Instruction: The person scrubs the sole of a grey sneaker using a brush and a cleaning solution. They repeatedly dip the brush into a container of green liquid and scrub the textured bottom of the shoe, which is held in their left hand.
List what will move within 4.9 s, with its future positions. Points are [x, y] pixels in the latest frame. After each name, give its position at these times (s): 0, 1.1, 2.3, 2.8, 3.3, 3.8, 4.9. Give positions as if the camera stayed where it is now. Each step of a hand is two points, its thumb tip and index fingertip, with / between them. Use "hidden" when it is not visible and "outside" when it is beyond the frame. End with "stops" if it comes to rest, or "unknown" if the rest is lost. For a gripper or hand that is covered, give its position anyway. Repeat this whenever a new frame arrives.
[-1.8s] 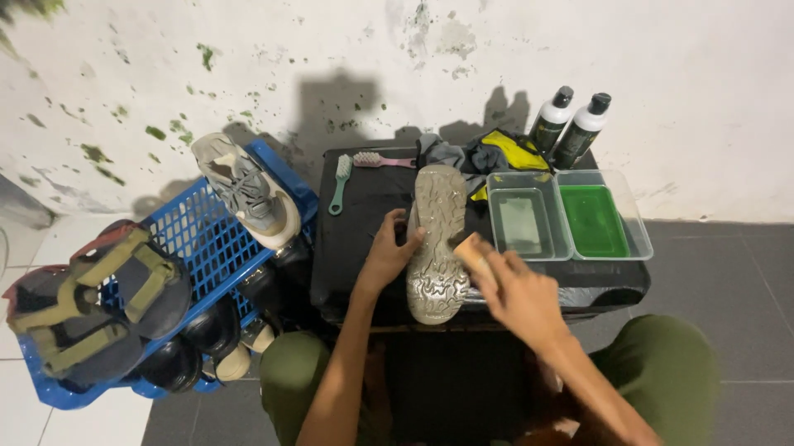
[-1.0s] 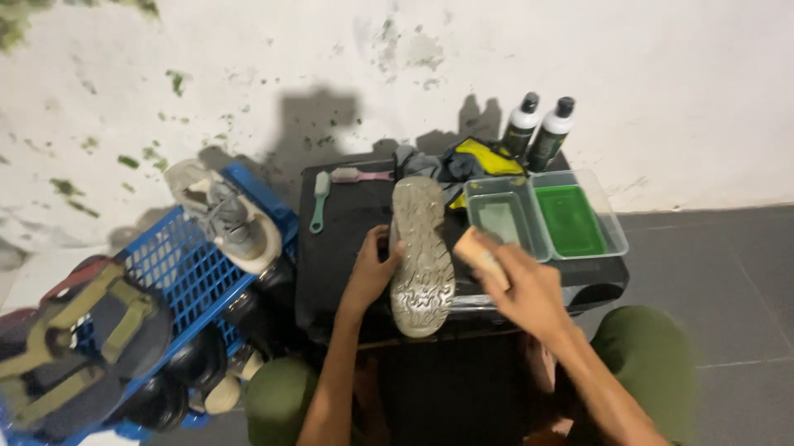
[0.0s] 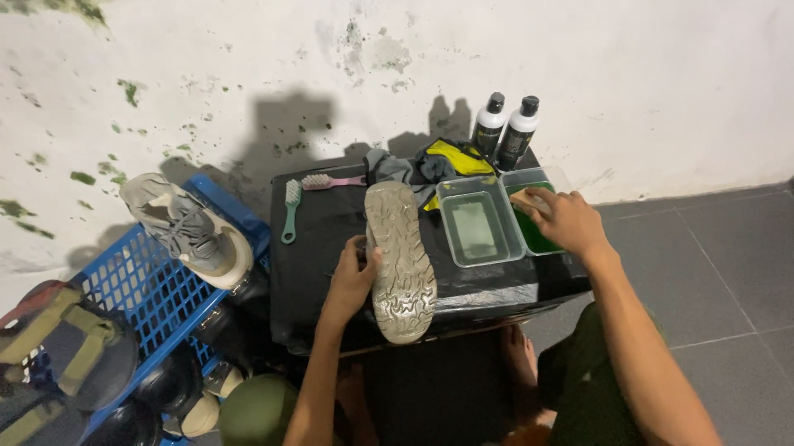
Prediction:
wooden scrub brush: [532, 203] [540, 197] [500, 222] [436, 277] [445, 267] [442, 270] [439, 263]
right hand: [530, 214]/[529, 197] [535, 205]/[535, 185] [500, 231]/[496, 209] [438, 296]/[433, 276] [446, 284]/[438, 263] [440, 288]/[444, 275] [439, 281]/[437, 262]

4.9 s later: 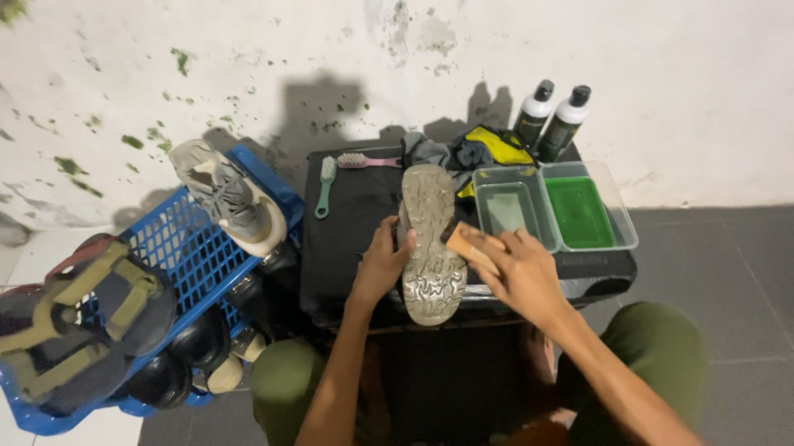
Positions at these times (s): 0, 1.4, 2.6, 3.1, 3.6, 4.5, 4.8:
wooden scrub brush: [474, 248] [483, 275] [481, 270] [469, 281] [464, 260] [477, 282] [473, 288]
right hand: [472, 266]/[472, 247] [477, 295]/[478, 275] [475, 287]/[475, 263] [471, 301]/[471, 284] [466, 279]/[459, 251] [477, 303]/[471, 278] [474, 311]/[475, 295]

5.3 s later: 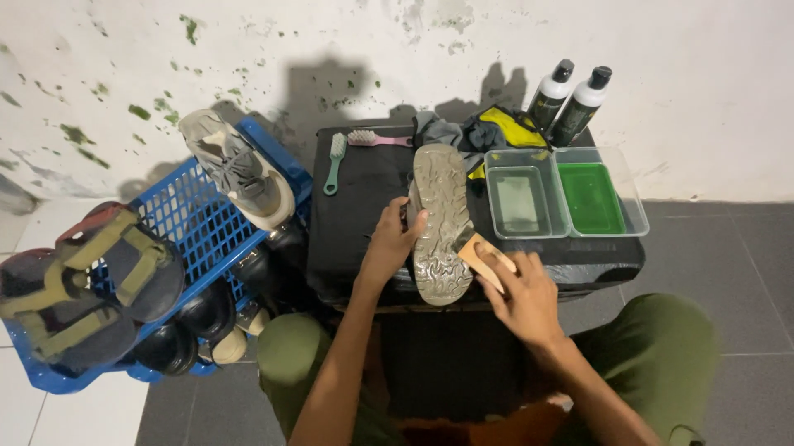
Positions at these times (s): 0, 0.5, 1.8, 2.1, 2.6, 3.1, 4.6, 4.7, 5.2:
wooden scrub brush: [485, 260] [478, 268] [481, 266] [481, 265] [485, 258] [470, 280] [474, 278] [485, 264] [484, 275]
right hand: [482, 281]/[482, 260] [483, 288]/[483, 274] [486, 290]/[486, 274] [485, 285]/[485, 272] [486, 280]/[488, 265] [474, 300]/[469, 286] [474, 298]/[475, 282] [488, 287]/[492, 269] [486, 296]/[479, 280]

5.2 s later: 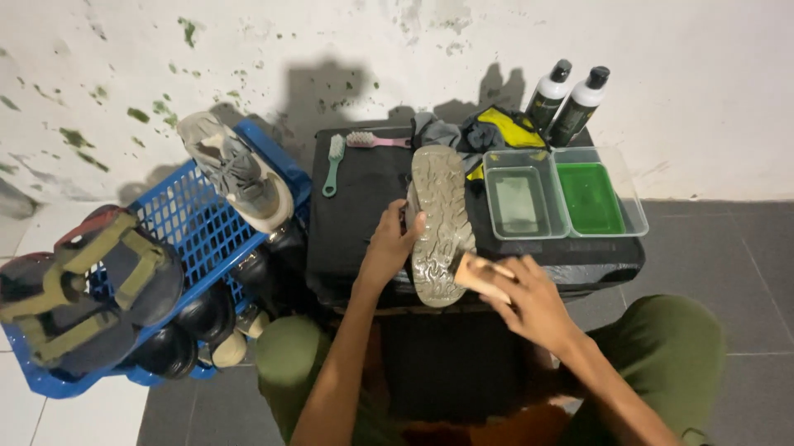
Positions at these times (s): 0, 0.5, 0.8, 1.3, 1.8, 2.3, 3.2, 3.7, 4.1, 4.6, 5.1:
wooden scrub brush: [484, 276] [486, 272] [482, 276] [478, 284] [487, 262] [479, 277] [488, 261] [484, 274] [484, 259] [485, 253] [473, 246]
right hand: [486, 297]/[479, 281] [487, 290]/[479, 272] [488, 295]/[480, 284] [481, 301]/[476, 294] [493, 278]/[479, 264] [485, 293]/[466, 277] [493, 283]/[485, 264] [488, 291]/[480, 277] [486, 278]/[473, 256] [486, 273]/[472, 251] [471, 264]/[456, 245]

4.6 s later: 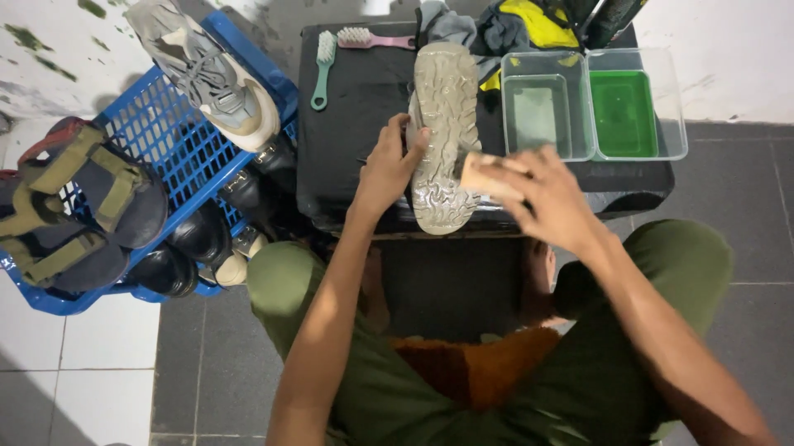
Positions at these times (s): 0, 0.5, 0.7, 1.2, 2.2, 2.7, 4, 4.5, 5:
wooden scrub brush: [494, 176] [481, 167] [485, 138] [476, 169] [487, 164] [484, 147] [456, 167] [484, 89] [512, 52]
right hand: [493, 198]/[480, 173] [478, 188]/[461, 166] [485, 160]/[471, 134] [478, 190]/[466, 172] [485, 183]/[469, 165] [483, 168]/[470, 142] [458, 190]/[449, 177] [484, 109]/[475, 90] [507, 78]/[504, 33]

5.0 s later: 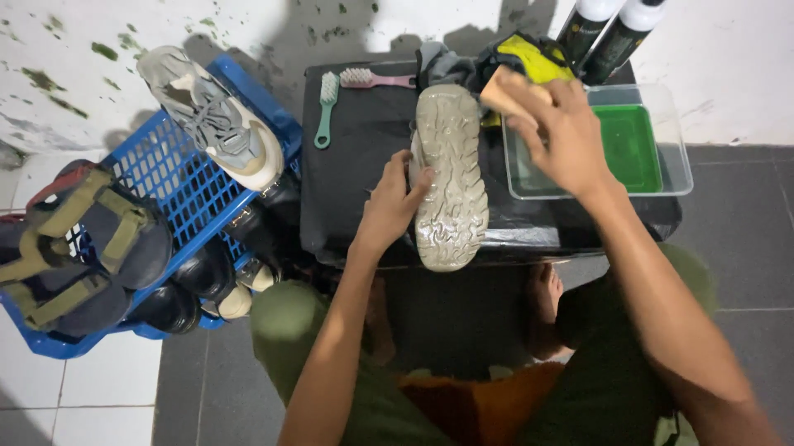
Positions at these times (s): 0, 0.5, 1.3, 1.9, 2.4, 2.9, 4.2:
wooden scrub brush: [514, 97] [502, 117] [502, 109] [498, 113] [485, 132] [497, 121] [486, 156]
right hand: [509, 120]/[505, 80] [500, 138]/[493, 114] [501, 130]/[497, 111] [500, 137]/[494, 115] [486, 153]/[473, 129] [494, 145]/[486, 116] [490, 177]/[469, 153]

